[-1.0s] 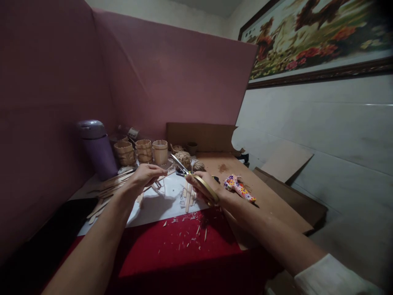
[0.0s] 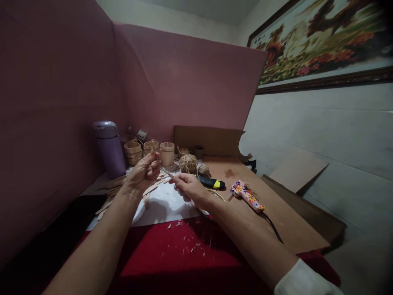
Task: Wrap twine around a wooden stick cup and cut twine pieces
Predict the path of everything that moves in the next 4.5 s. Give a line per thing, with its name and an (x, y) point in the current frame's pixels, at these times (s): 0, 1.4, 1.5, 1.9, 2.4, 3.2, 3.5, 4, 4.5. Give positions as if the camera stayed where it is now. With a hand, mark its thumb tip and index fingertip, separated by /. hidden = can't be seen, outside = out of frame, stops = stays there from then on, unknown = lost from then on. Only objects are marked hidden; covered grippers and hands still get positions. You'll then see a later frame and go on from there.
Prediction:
cut twine strands: (166, 171) (173, 181) (173, 181) (171, 175) (174, 173) (171, 172) (170, 172) (182, 181) (185, 183)
left hand: (156, 154)/(159, 156) (141, 154)/(139, 156) (143, 155)/(142, 156) (153, 151)/(153, 154) (169, 159)/(168, 159) (159, 156)/(158, 158) (154, 156)/(155, 157) (178, 175)/(183, 172) (186, 182)/(186, 183)

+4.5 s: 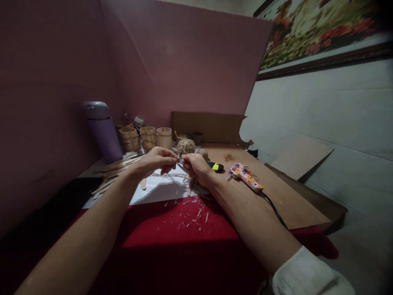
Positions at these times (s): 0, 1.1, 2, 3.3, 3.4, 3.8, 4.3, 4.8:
cut twine strands: (180, 163) (180, 162) (183, 158) (179, 163) (179, 164) (181, 163) (180, 163) (172, 157)
left hand: (180, 162)/(180, 163) (182, 161)/(183, 161) (180, 158)/(181, 158) (181, 158)/(177, 164) (180, 159)/(176, 165) (180, 159)/(181, 163) (180, 159)/(181, 161) (166, 145)/(164, 147)
right hand: (182, 156)/(184, 162) (183, 157)/(181, 159) (190, 149)/(189, 152) (182, 157)/(180, 161) (182, 157)/(180, 161) (184, 156)/(182, 161) (184, 155)/(182, 159) (196, 149)/(193, 151)

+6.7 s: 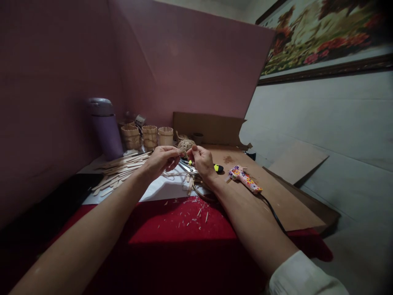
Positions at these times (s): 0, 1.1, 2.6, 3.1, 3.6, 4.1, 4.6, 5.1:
gold-handled scissors: (196, 176) (196, 176) (226, 156) (206, 160) (199, 168) (196, 166) stops
cut twine strands: (184, 157) (183, 158) (164, 164) (164, 163) (166, 165) stops
left hand: (183, 152)/(184, 156) (184, 151)/(184, 158) (164, 135)/(165, 138) (168, 137)/(169, 141) (174, 139)/(174, 145) (180, 142)/(178, 149) stops
right hand: (192, 144)/(187, 154) (189, 148)/(189, 154) (231, 146)/(220, 165) (221, 144)/(205, 179) (213, 153)/(191, 176) (215, 149)/(186, 171) (208, 154)/(188, 178) (208, 152)/(186, 174)

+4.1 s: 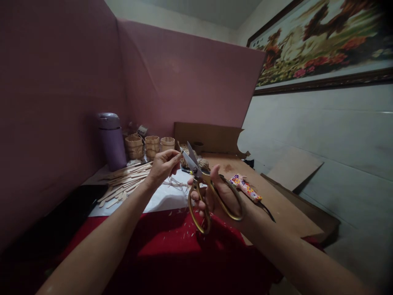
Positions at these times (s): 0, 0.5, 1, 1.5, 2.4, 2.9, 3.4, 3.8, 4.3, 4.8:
gold-handled scissors: (201, 178) (201, 180) (198, 178) (216, 165) (203, 183) stops
cut twine strands: (173, 179) (173, 179) (173, 179) (174, 177) (182, 160) (190, 148) (203, 159) (203, 159) (208, 156) (209, 161)
left hand: (185, 154)/(183, 160) (185, 155)/(183, 161) (185, 155)/(182, 160) (182, 154)/(180, 159) (181, 127)/(181, 131) (176, 129)/(177, 131) (180, 185)/(181, 187) (172, 153)/(171, 154) (207, 168)/(207, 169) (200, 167)/(205, 174)
right hand: (219, 162)/(191, 183) (212, 167)/(193, 188) (212, 164)/(191, 185) (215, 154)/(209, 168) (192, 166)/(191, 162) (194, 138)/(189, 148) (208, 140)/(206, 147) (210, 150)/(207, 155) (211, 150)/(207, 154) (216, 148)/(214, 152)

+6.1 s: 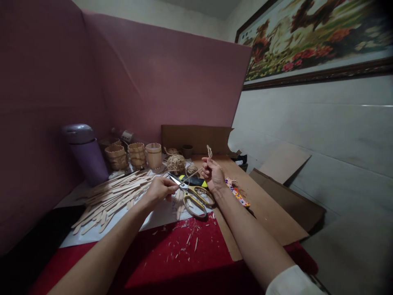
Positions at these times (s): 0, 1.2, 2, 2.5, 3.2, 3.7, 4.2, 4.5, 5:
cut twine strands: (195, 172) (181, 175) (180, 178) (182, 178) (181, 177) (181, 177) (182, 176) (181, 177) (180, 179)
left hand: (183, 186)/(179, 189) (182, 176)/(182, 182) (183, 181)/(180, 185) (185, 184)/(180, 187) (180, 182)/(181, 181) (179, 181)/(181, 180) (181, 182)/(179, 183) stops
right hand: (206, 158)/(204, 160) (182, 171)/(185, 178) (181, 174)/(185, 179) (182, 173)/(184, 178) (181, 173)/(184, 178) (182, 173)/(185, 178) (181, 173)/(184, 178) (180, 173)/(183, 177) (178, 177)/(179, 180)

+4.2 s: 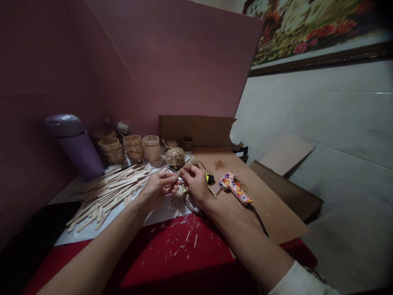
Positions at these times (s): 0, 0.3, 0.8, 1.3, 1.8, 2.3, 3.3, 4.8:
cut twine strands: (181, 171) (180, 172) (178, 174) (177, 174) (179, 172) (179, 173) (180, 172) (191, 152)
left hand: (180, 178)/(178, 178) (179, 179)/(176, 178) (180, 179)/(176, 176) (179, 180)/(173, 174) (181, 175)/(177, 179) (182, 176)/(179, 181) (182, 175)/(179, 180) (167, 173)/(165, 174)
right hand: (179, 169)/(183, 174) (179, 169)/(182, 172) (176, 173)/(178, 175) (175, 174)/(177, 176) (177, 171)/(180, 174) (179, 169)/(182, 173) (178, 170)/(181, 174) (218, 125)/(219, 120)

